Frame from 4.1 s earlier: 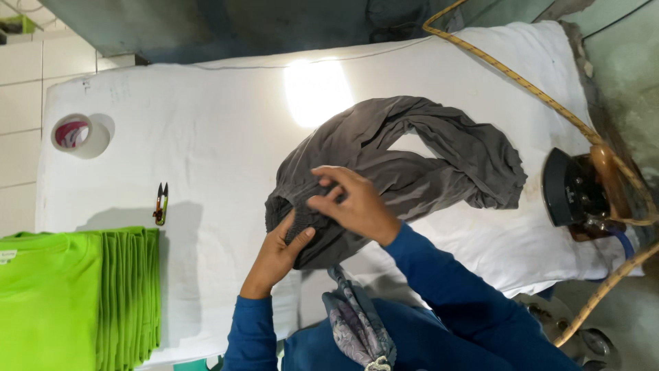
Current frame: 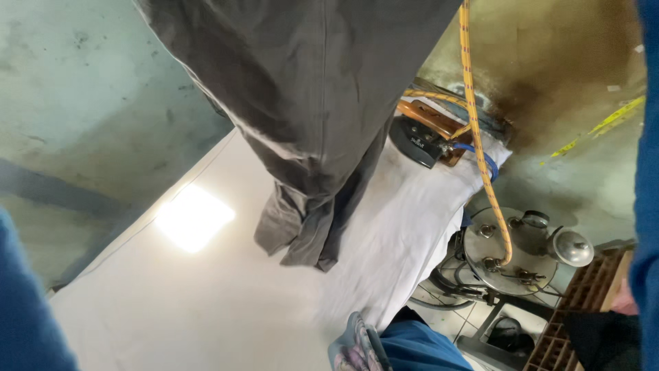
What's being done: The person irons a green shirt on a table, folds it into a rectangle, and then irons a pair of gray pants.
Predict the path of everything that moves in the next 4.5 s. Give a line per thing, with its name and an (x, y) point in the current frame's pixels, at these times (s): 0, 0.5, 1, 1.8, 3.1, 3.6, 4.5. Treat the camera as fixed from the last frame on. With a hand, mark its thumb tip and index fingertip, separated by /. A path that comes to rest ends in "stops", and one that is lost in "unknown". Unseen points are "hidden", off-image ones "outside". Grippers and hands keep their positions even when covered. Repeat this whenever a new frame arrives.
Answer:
gray pants: hidden (152, 206) (214, 307) (224, 288) (244, 279) (254, 261) (267, 241)

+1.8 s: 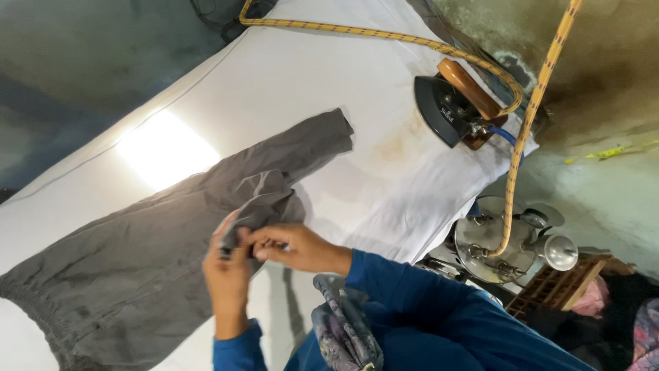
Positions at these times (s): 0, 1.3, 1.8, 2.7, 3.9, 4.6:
gray pants: (180, 242) (207, 224) (221, 207) (238, 186) (252, 218) (252, 218)
left hand: (233, 238)/(225, 226) (250, 284)/(257, 275) (356, 152)/(341, 120) (363, 89)/(366, 90) (373, 221)/(361, 191) (285, 295)/(269, 305)
right hand: (269, 250)/(256, 243) (365, 163)/(373, 157) (358, 191)/(354, 186) (407, 155)/(414, 157) (364, 124)/(373, 96) (369, 151)/(375, 126)

